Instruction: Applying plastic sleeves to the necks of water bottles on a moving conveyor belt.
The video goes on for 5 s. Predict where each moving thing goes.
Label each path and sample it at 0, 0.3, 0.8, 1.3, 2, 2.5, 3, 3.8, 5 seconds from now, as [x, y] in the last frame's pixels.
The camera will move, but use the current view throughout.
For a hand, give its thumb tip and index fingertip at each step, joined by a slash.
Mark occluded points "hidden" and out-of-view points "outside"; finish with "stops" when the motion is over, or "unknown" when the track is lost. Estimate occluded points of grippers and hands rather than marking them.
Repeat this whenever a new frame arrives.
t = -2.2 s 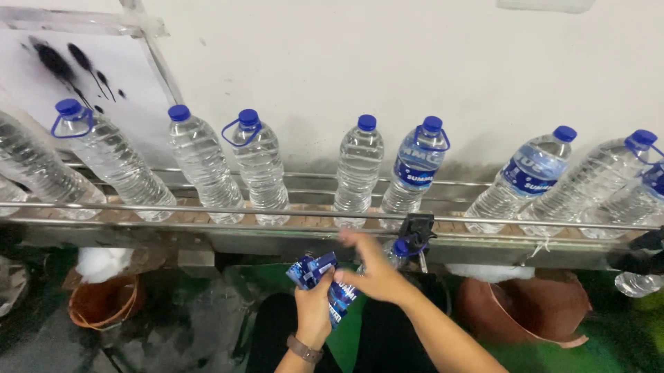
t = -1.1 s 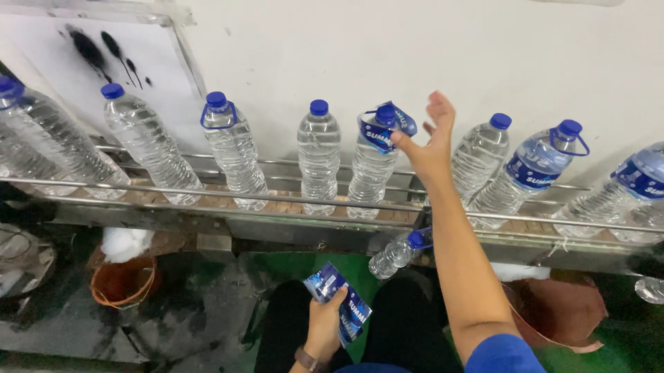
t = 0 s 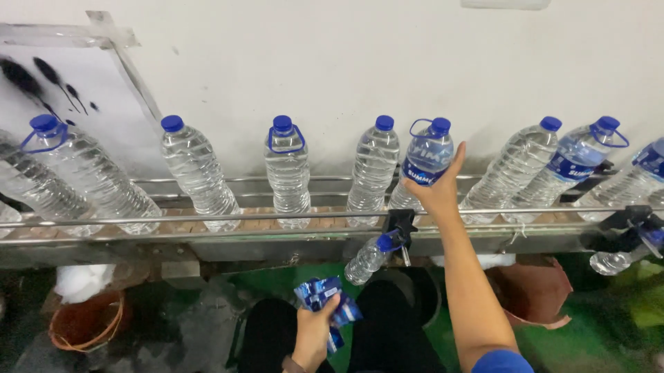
stack of blue plastic sleeves: [328, 305] [323, 292] [336, 311] [329, 312] [313, 306] [328, 318] [327, 320] [297, 313] [303, 317]
blue plastic sleeve: [426, 163] [527, 164] [527, 164] [527, 164] [527, 164] [527, 164] hidden hidden hidden
blue plastic sleeve: hidden [341, 280] [375, 134] [420, 145] [482, 159] [482, 159] [482, 159] [482, 159] hidden
blue plastic sleeve: hidden hidden hidden hidden [343, 282] [312, 134] [363, 153] [527, 167] [527, 167]
blue plastic sleeve: hidden hidden hidden hidden hidden hidden hidden [282, 202] [491, 176]
left hand: [338, 294]/[329, 285] [333, 280]/[331, 274] [344, 300]/[337, 289] [338, 300]/[328, 296] [320, 285]/[320, 281] [332, 307]/[327, 300] [334, 308]/[320, 307] [300, 296]/[302, 294] [308, 300]/[301, 299]
right hand: [402, 180]/[466, 146] [340, 288]/[345, 294] [359, 155]/[362, 136] [386, 162]/[428, 112] [339, 287]/[338, 288] [306, 163]/[306, 113] [349, 170]/[392, 123] [304, 217]/[302, 212] [338, 211]/[378, 179]

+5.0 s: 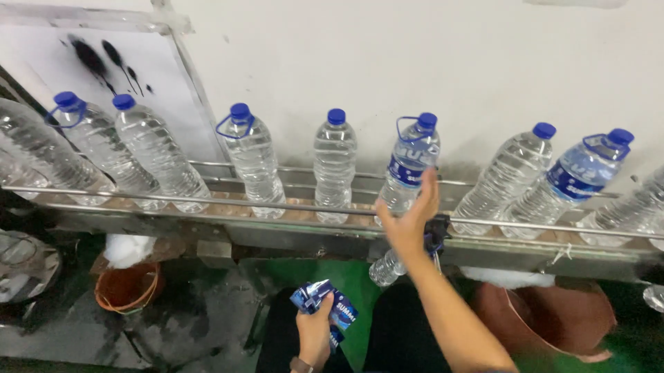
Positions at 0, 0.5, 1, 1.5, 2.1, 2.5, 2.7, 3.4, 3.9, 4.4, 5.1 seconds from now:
stack of blue plastic sleeves: [325, 307] [313, 309] [328, 331] [321, 307] [304, 289] [322, 307] [323, 314] [336, 296] [340, 300] [323, 306] [335, 316]
blue plastic sleeve: hidden [321, 156] [334, 135] [383, 159] [444, 177] [444, 177] [444, 177] [444, 177] [444, 177] [444, 177] hidden
blue plastic sleeve: hidden hidden hidden hidden [300, 272] [269, 141] [278, 153] [405, 172] [570, 153] stops
blue plastic sleeve: hidden hidden hidden hidden hidden hidden hidden hidden hidden [347, 191] [363, 143]
left hand: [330, 290]/[323, 288] [321, 294]/[318, 289] [329, 319]/[322, 316] [330, 296]/[326, 297] [308, 269]/[312, 273] [328, 298]/[325, 296] [328, 301]/[321, 299] [342, 282]/[340, 277] [346, 285]/[340, 281] [330, 286]/[332, 290] [338, 305]/[332, 304]
right hand: [369, 205]/[412, 177] [317, 188]/[319, 184] [328, 155]/[340, 97] [367, 176]/[419, 122] [327, 254]/[320, 253] [301, 149]/[300, 118] [308, 156]/[331, 92] [370, 179]/[428, 135] [395, 203]/[451, 168] [343, 206]/[340, 198] [352, 157]/[398, 103]

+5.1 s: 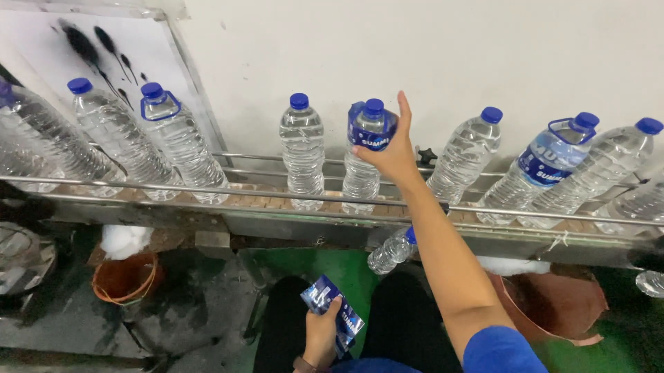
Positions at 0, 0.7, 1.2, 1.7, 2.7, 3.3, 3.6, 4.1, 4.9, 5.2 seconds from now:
stack of blue plastic sleeves: [334, 310] [338, 316] [344, 314] [350, 311] [348, 291] [348, 249] [347, 242] [367, 263] [364, 273] [370, 271]
blue plastic sleeve: [371, 127] [655, 142] [655, 142] [655, 142] [655, 142] [655, 142] [655, 142] [655, 142] hidden hidden
blue plastic sleeve: hidden hidden hidden hidden [409, 101] [404, 153] [570, 156] stops
blue plastic sleeve: hidden hidden hidden hidden hidden hidden [377, 224] [402, 119] [486, 131] [501, 158]
left hand: [337, 298]/[330, 297] [348, 311]/[337, 313] unknown
right hand: [353, 151]/[400, 96] [414, 224]/[429, 203] [431, 219]/[428, 210] [429, 222]/[422, 214] [387, 125]/[392, 124] [384, 172]/[439, 134] [381, 231]/[387, 236] [380, 147]/[387, 117] [453, 150]/[520, 116] [461, 181]/[533, 151]

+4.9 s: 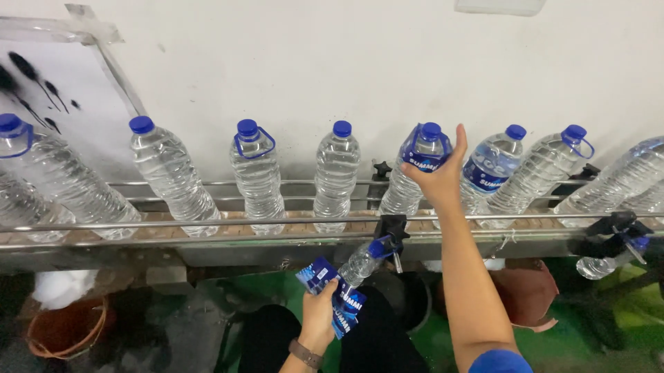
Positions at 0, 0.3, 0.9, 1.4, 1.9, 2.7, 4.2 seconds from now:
stack of blue plastic sleeves: [332, 292] [336, 290] [324, 291] [335, 297] [340, 296] [327, 302] [311, 319]
blue plastic sleeve: [425, 151] [444, 173] [515, 171] [515, 171] [515, 171] [515, 171] hidden
blue plastic sleeve: hidden hidden [404, 141] [384, 157] [417, 170] [483, 170] [483, 170]
blue plastic sleeve: hidden hidden hidden hidden hidden [317, 137] [444, 167]
left hand: [335, 278]/[335, 277] [344, 274]/[343, 274] [331, 277]/[333, 271] [343, 282]/[339, 277] [347, 280]/[344, 275] [336, 289]/[337, 281] [315, 304]/[312, 294]
right hand: [404, 163]/[461, 127] [415, 191]/[476, 159] [381, 158]/[382, 152] [384, 155]/[422, 109] [392, 189]/[457, 147] [306, 159]/[309, 131] [259, 143]/[261, 123]

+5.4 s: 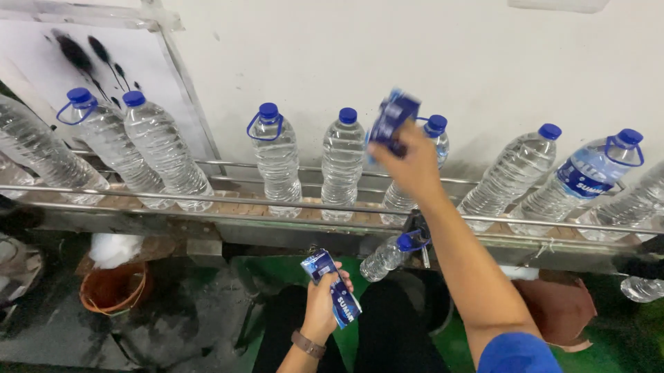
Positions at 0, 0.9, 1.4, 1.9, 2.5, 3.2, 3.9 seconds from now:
stack of blue plastic sleeves: [332, 287] [331, 284] [344, 294] [349, 300] [337, 286] [346, 301] [340, 312]
blue plastic sleeve: [392, 123] [501, 153] stops
blue plastic sleeve: hidden [344, 271] [402, 128] [447, 149] [490, 167] stops
blue plastic sleeve: hidden hidden hidden hidden [364, 272] [404, 131] [586, 170]
left hand: [338, 273]/[338, 266] [340, 265]/[338, 262] [351, 280]/[348, 270] [359, 288]/[350, 281] [346, 270]/[343, 265] [355, 293]/[339, 288] [350, 303]/[346, 301]
right hand: [372, 148]/[374, 137] [342, 285]/[334, 266] [394, 152]/[398, 141] [424, 161]/[484, 117] [358, 280]/[357, 280] [373, 155]/[405, 100] [377, 254]/[392, 237]

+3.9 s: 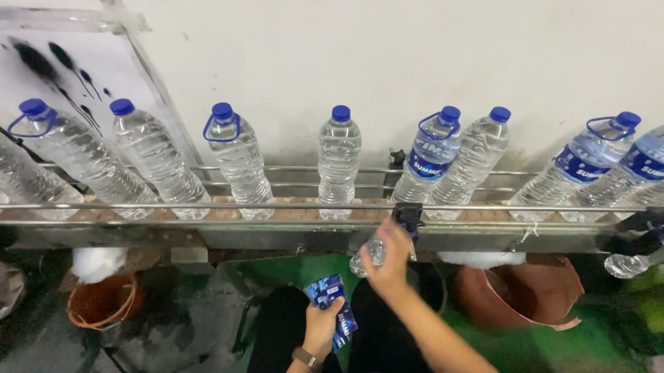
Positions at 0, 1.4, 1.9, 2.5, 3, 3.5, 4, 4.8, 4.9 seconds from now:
stack of blue plastic sleeves: [332, 306] [326, 316] [325, 315] [319, 312] [323, 312] [324, 313] [323, 312] [323, 288] [328, 295]
blue plastic sleeve: hidden [332, 133] [410, 156] [468, 156] stops
blue plastic sleeve: hidden hidden hidden [330, 263] [344, 123] [393, 128] [439, 146] [513, 154] [513, 154]
blue plastic sleeve: hidden hidden hidden hidden hidden hidden hidden [359, 171] [368, 100]
left hand: [341, 297]/[338, 295] [332, 306]/[324, 302] [333, 306]/[326, 299] [321, 291]/[329, 299] [328, 302]/[324, 299] [328, 302]/[323, 296] [327, 302]/[323, 299] [332, 268]/[330, 271] [335, 285]/[334, 273]
right hand: [365, 247]/[379, 229] [351, 148]/[379, 85] [386, 171]/[449, 127] [329, 277]/[334, 277] [333, 152]/[336, 116] [385, 160]/[381, 122] [414, 159]/[474, 124] [349, 188]/[348, 185] [353, 126]/[360, 125]

